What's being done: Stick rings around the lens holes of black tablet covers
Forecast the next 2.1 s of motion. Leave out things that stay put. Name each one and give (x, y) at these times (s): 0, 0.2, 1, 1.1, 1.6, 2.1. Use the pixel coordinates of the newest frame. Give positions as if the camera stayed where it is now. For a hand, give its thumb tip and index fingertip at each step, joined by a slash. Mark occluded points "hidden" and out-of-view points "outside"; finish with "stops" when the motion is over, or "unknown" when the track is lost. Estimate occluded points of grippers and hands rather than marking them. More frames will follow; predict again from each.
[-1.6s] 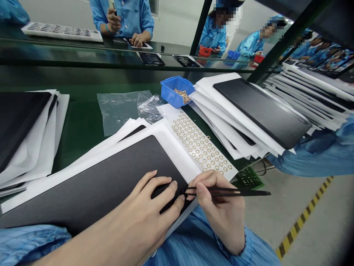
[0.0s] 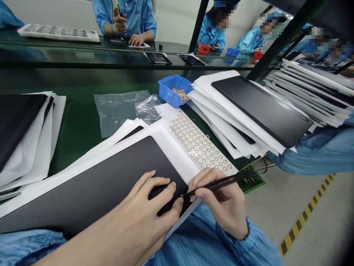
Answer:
black tweezers: (220, 183) (223, 181) (121, 99) (121, 90) (186, 134) (190, 132)
stack of black tablet covers with white liners: (97, 194) (97, 194) (97, 194) (97, 194) (107, 220) (102, 227)
left hand: (171, 222)/(184, 202) (175, 225)/(181, 204) (169, 232)/(165, 218) (170, 231)/(165, 217) (122, 140)/(119, 147) (118, 132)/(112, 146)
right hand: (196, 187)/(198, 192) (206, 183)/(206, 187) (115, 108)/(117, 110) (116, 101)/(117, 103) (178, 138)/(191, 143) (174, 137)/(181, 145)

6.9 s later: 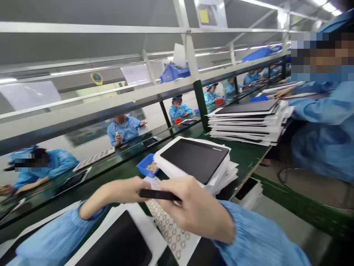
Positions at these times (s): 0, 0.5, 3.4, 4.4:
black tweezers: (163, 195) (214, 85) (176, 62) (176, 61)
left hand: (158, 181)/(149, 186) (196, 141)/(197, 139) (181, 69)/(179, 68) (181, 69)/(178, 66)
right hand: (160, 194)/(167, 203) (209, 86)/(212, 94) (174, 64)/(175, 64) (175, 63)/(176, 62)

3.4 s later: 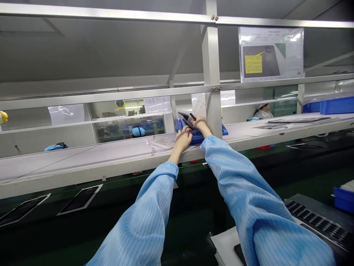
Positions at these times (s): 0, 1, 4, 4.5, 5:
black tweezers: (192, 117) (192, 117) hidden outside outside
clear sheet of black rings: (185, 122) (186, 122) outside outside outside
left hand: (194, 134)/(191, 130) (193, 133)/(191, 127) outside unknown
right hand: (189, 120)/(191, 119) (189, 121)/(191, 118) outside outside outside

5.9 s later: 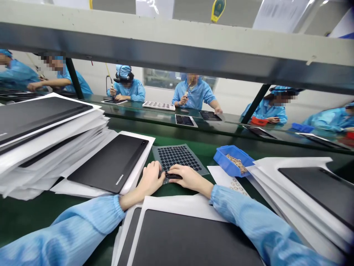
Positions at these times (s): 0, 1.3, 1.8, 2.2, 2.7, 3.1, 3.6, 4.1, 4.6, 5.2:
black tweezers: (175, 177) (239, 132) (204, 153) (179, 175) (183, 178) (201, 171) (201, 173) (203, 173) (183, 174) (182, 175)
clear sheet of black rings: (178, 159) (183, 123) (179, 156) (179, 158) (176, 161) (181, 159) (182, 160) (181, 160) (185, 161) (185, 163)
left hand: (165, 170)/(162, 170) (165, 149)/(173, 158) (176, 166)/(176, 169) (176, 166)/(177, 168) (159, 153)/(161, 152) (163, 156)/(165, 156) (164, 156)/(165, 156) (164, 156)/(165, 156) (179, 170)/(173, 173) (174, 178)/(174, 179)
right hand: (169, 182)/(166, 175) (221, 132)/(218, 131) (198, 154)/(199, 151) (173, 183)/(174, 177) (185, 187)/(186, 186) (206, 179)/(202, 178) (204, 182)/(203, 181) (205, 182)/(203, 179) (177, 183)/(178, 175) (175, 179)/(176, 177)

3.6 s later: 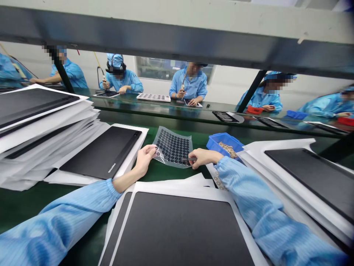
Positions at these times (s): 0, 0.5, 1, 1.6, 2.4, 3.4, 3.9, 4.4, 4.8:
black tweezers: (192, 160) (194, 159) (174, 160) (174, 162) (174, 159) (170, 161) (176, 156) (171, 158) (181, 148)
clear sheet of black rings: (173, 148) (173, 148) (176, 148) (177, 150) (178, 150) (178, 148) (181, 149) (179, 148) (177, 149)
left hand: (156, 145)/(157, 145) (156, 145)/(157, 145) (170, 157)/(164, 160) (166, 165)/(166, 166) (166, 164)/(165, 168) (165, 167)/(164, 170) (161, 164)/(160, 166) (162, 172)/(169, 170) (160, 171)/(168, 172)
right hand: (196, 168)/(194, 166) (196, 167)/(194, 165) (168, 169)/(170, 161) (167, 166)/(168, 164) (166, 163)/(167, 166) (167, 166)/(168, 167) (172, 160)/(173, 162) (164, 161)/(171, 163) (175, 149)/(177, 152)

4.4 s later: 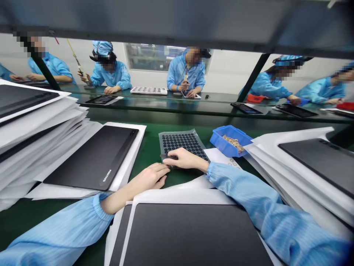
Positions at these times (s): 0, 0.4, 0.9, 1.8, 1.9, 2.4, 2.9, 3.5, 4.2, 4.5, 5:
black tweezers: (173, 157) (183, 145) (183, 146) (184, 148) (185, 146) (180, 149) (194, 132) outside (305, 202) (253, 163) (248, 164)
stack of black tablet covers with white liners: (191, 242) (191, 242) (191, 242) (191, 242) (191, 242) (191, 242) (191, 242) outside (178, 246) stops
left hand: (165, 174)/(172, 171) (163, 174)/(171, 173) (161, 155)/(165, 151) (162, 157)/(162, 149) (162, 157)/(163, 149) (162, 158)/(162, 149) (163, 157)/(162, 148) outside/(221, 248) outside outside outside/(245, 261)
right hand: (166, 161)/(174, 163) (176, 146)/(179, 150) (177, 147)/(180, 148) (180, 148)/(177, 148) (181, 147)/(179, 149) (179, 149)/(179, 148) (187, 138)/(187, 140) (298, 256)/outside (286, 181)/(266, 204) (241, 153)/(239, 162) (235, 157)/(236, 165)

